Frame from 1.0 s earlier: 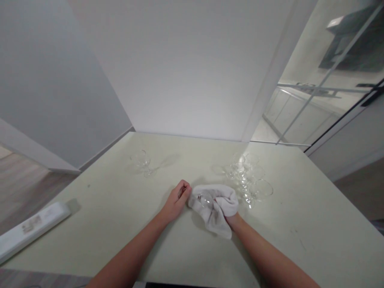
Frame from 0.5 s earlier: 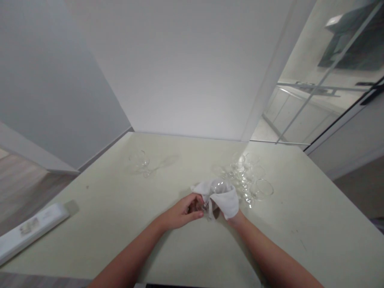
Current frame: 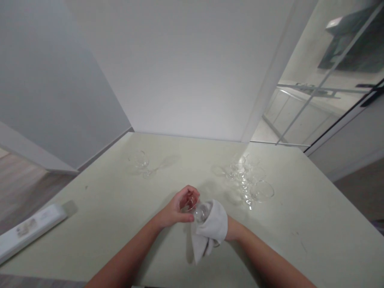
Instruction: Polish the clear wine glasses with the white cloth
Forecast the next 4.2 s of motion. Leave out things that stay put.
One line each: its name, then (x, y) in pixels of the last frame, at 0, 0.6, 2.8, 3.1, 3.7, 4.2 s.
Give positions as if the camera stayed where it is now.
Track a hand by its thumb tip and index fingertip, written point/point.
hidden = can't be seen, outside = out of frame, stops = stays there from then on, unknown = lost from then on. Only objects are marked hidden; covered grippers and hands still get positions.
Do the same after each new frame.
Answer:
white cloth: (210, 227) (210, 222) (210, 211) (204, 218) (206, 220) (209, 209)
clear wine glass: (199, 210) (200, 205) (203, 193) (231, 178) (237, 177) (238, 177)
left hand: (192, 220)/(197, 196) (197, 210)/(199, 189) (200, 197)/(203, 176) (233, 180)/(229, 163) (241, 181)/(239, 166) (156, 169)/(127, 163)
right hand: (201, 231)/(191, 212) (208, 229)/(196, 214) (203, 213)/(200, 218) (203, 221)/(193, 219) (202, 219)/(191, 218) (212, 217)/(206, 204)

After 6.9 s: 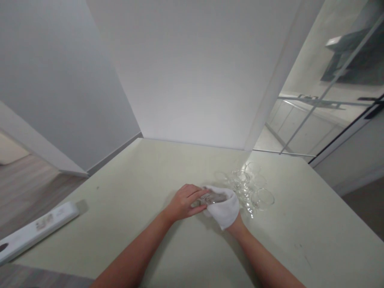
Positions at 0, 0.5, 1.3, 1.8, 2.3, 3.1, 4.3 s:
white cloth: (224, 208) (217, 213) (221, 212) (218, 211) (209, 206) hidden hidden
clear wine glass: (210, 198) (204, 210) (209, 208) (206, 201) (206, 202) (206, 205) (211, 195)
left hand: (204, 206)/(208, 195) (193, 183)/(196, 198) (199, 190)/(196, 195) (196, 190)/(197, 196) (199, 188)/(196, 194) (198, 198)/(196, 201) (203, 200)/(203, 198)
right hand: (207, 207)/(206, 191) (203, 221)/(200, 202) (206, 215)/(205, 195) (209, 209)/(208, 197) (212, 218)/(206, 209) unknown

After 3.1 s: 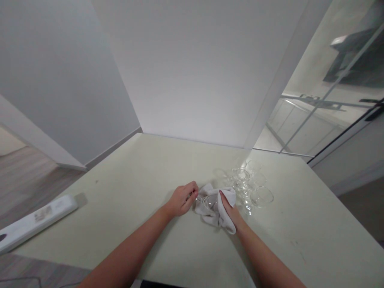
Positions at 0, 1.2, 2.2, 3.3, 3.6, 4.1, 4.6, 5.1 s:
white cloth: hidden hidden hidden (211, 222) (211, 221) (214, 207) (219, 202) (215, 206)
clear wine glass: (205, 201) (210, 191) (182, 178) (210, 193) (206, 199) (203, 196) (204, 195) (203, 192)
left hand: (197, 194)/(196, 197) (202, 196)/(202, 194) (192, 179)/(188, 177) (201, 201)/(200, 183) (200, 203)/(202, 184) (202, 197)/(199, 182) (199, 183)/(194, 190) (199, 186)/(200, 179)

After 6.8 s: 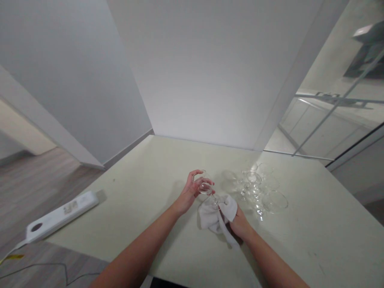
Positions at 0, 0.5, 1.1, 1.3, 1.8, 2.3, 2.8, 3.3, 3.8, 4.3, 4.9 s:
white cloth: (220, 216) (225, 214) (220, 220) (220, 220) (221, 227) (224, 229) (225, 230) (223, 223) (223, 224) (220, 218) (222, 212)
clear wine glass: (205, 189) (199, 188) (209, 198) (210, 200) (214, 204) (217, 205) (217, 205) (214, 203) (213, 203) (208, 198) (192, 177)
left hand: (195, 183)/(202, 174) (212, 204)/(214, 184) (215, 211)/(221, 193) (215, 213)/(224, 196) (216, 215)/(225, 200) (217, 219)/(227, 202) (215, 219)/(227, 203) (218, 217)/(225, 198) (216, 218)/(222, 197) (215, 211)/(217, 189) (200, 184)/(188, 168)
right hand: (219, 205)/(215, 203) (222, 205)/(218, 203) (219, 216)/(212, 207) (218, 216)/(211, 208) (216, 218)/(209, 212) (213, 220)/(208, 214) (213, 221)/(209, 213) (212, 223)/(207, 217) (214, 223)/(211, 217) (215, 219)/(215, 218) (219, 210)/(220, 212)

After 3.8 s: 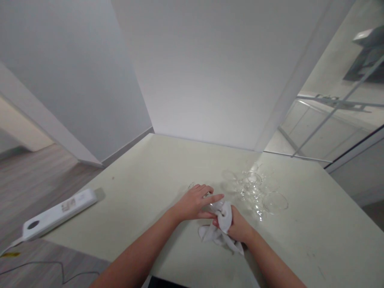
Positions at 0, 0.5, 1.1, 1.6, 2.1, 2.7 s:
white cloth: (223, 225) (220, 219) (222, 212) (221, 213) (227, 219) (221, 257)
clear wine glass: (213, 203) (208, 198) (193, 177) (198, 178) (211, 185) (222, 193)
left hand: (216, 219)/(223, 197) (215, 211)/(217, 189) (201, 184)/(189, 167) (203, 186)/(197, 169) (213, 196)/(209, 179) (221, 209)/(218, 205)
right hand: (214, 223)/(211, 218) (215, 219)/(215, 219) (219, 210)/(220, 212) (218, 214)/(218, 214) (221, 220)/(226, 226) (217, 285)/(210, 266)

